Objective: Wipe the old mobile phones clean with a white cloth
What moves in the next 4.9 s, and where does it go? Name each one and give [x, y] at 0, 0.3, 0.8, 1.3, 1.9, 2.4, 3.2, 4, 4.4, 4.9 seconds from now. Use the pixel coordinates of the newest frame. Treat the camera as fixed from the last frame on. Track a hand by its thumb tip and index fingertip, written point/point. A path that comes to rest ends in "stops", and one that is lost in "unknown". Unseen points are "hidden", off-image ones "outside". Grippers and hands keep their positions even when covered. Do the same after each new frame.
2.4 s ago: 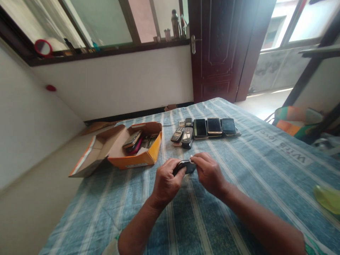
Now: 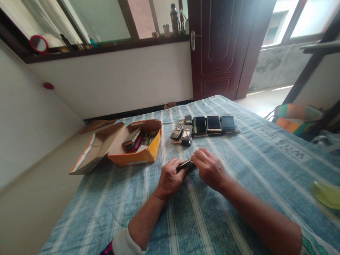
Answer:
white cloth: [192, 157] [193, 154] [201, 156] [207, 164] [198, 153] hidden hidden [185, 161] [202, 153] [202, 154]
right hand: [194, 160]/[193, 167] [193, 161]/[193, 168] [205, 154]/[198, 156] [208, 155]/[200, 154] [203, 154]/[198, 159] [188, 164]/[190, 170] [188, 164]/[189, 170] [186, 168]/[187, 173] [207, 153]/[200, 156] [206, 153]/[198, 153]

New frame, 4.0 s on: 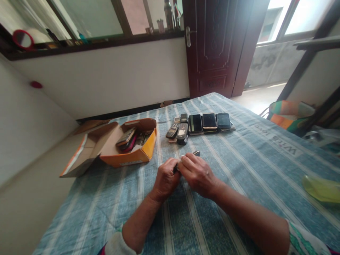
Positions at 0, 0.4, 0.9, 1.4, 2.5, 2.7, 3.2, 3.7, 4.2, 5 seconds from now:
black mobile phone: [177, 167] [186, 162] [186, 162] [188, 160] [179, 166] [181, 162] [182, 162] [181, 160] [180, 160] [181, 164]
white cloth: [180, 161] [197, 152] [197, 152] [202, 164] [184, 158] [192, 153] [187, 154] [195, 171] [195, 173] [187, 153]
left hand: [180, 167]/[183, 169] [181, 167]/[183, 167] [181, 166]/[183, 167] [181, 167]/[183, 169] [184, 165]/[185, 163] [182, 164]/[184, 163] [185, 165]/[185, 161] [183, 164]/[183, 161] [183, 164]/[182, 162] [186, 163]/[185, 163]
right hand: [181, 168]/[182, 172] [203, 152]/[195, 155] [201, 152]/[194, 152] [203, 153]/[195, 152] [192, 161]/[180, 162] [196, 154]/[188, 154] [195, 158]/[184, 157] [194, 161]/[188, 163] [194, 163]/[188, 165] [191, 162]/[182, 158]

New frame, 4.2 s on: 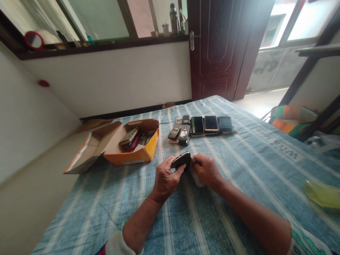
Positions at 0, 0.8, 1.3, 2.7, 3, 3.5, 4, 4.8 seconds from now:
white cloth: [196, 174] [189, 154] [191, 153] [190, 154] [197, 169] [195, 175] [196, 171] [191, 156]
right hand: [195, 164]/[189, 166] [193, 162]/[184, 158] [197, 158]/[187, 156] [197, 155]/[186, 156] [196, 156]/[190, 157] [195, 164]/[189, 166] [195, 161]/[188, 160] [196, 155]/[187, 154]

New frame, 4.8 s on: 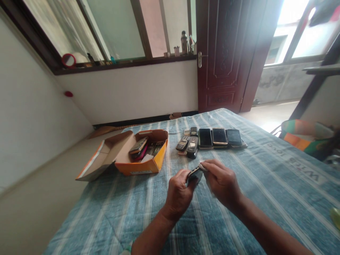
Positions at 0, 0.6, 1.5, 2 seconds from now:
white cloth: [202, 169] [202, 165] [209, 181] [208, 182]

